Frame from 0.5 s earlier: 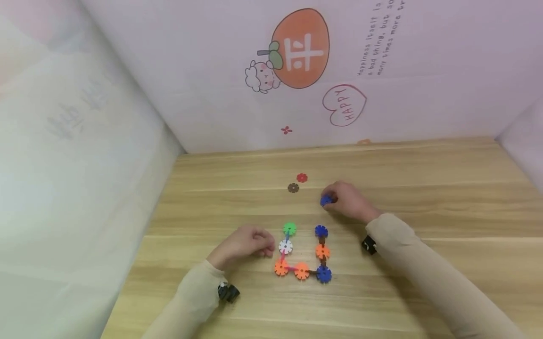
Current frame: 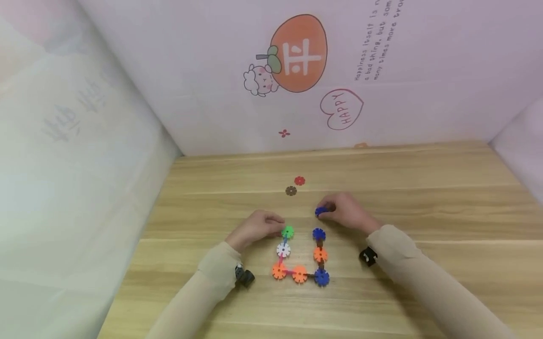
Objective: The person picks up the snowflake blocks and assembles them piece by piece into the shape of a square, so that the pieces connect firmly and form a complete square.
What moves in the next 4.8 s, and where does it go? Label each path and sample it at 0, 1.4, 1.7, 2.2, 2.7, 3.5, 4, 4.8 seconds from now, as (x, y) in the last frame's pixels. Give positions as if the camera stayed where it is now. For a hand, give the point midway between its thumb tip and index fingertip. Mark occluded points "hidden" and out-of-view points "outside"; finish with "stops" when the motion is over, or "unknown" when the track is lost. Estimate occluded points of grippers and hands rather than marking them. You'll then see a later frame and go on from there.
multicolored snowflake block assembly: (300, 274) (300, 270) (301, 268) (301, 270) (304, 269) (299, 266) (295, 264) (295, 262)
blue snowflake block: (321, 211) (297, 225) (294, 224) (293, 226) (292, 225) (287, 224) (284, 221) (284, 220)
left hand: (291, 225) (286, 224) (286, 223) (287, 224) (288, 224) (284, 221) (280, 220) (280, 218)
right hand: (323, 215) (300, 230) (298, 228) (296, 229) (295, 230) (311, 197) (297, 191) (302, 199)

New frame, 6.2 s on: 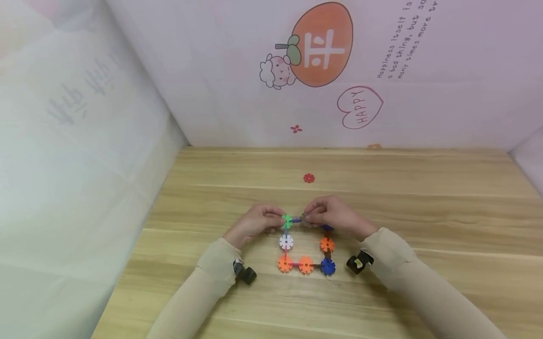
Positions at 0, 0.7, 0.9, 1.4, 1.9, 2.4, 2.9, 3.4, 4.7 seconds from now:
red snowflake block: (309, 178) (309, 178) (309, 178) (309, 178) (309, 177) (313, 188) (325, 207) (320, 214) (317, 217)
right hand: (311, 217) (312, 216) (317, 209) (330, 189) (316, 177) (316, 187) (330, 208) (326, 216) (321, 221)

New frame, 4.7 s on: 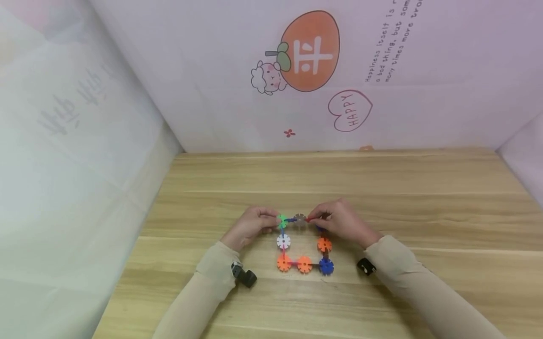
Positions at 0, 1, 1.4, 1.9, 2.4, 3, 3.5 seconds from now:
multicolored snowflake block assembly: (305, 265) (305, 261) (303, 263) (303, 264) (303, 263) (303, 263) (311, 251)
blue snowflake block: (291, 220) (290, 218) (291, 219) (291, 219) (292, 220) (294, 219) (299, 212)
gray-brown snowflake block: (300, 220) (299, 217) (299, 219) (299, 220) (300, 221) (302, 220) (308, 212)
left hand: (285, 221) (285, 219) (285, 219) (286, 219) (286, 219) (288, 218) (294, 211)
right hand: (314, 222) (328, 214) (326, 218) (329, 219) (327, 217) (326, 219) (332, 209)

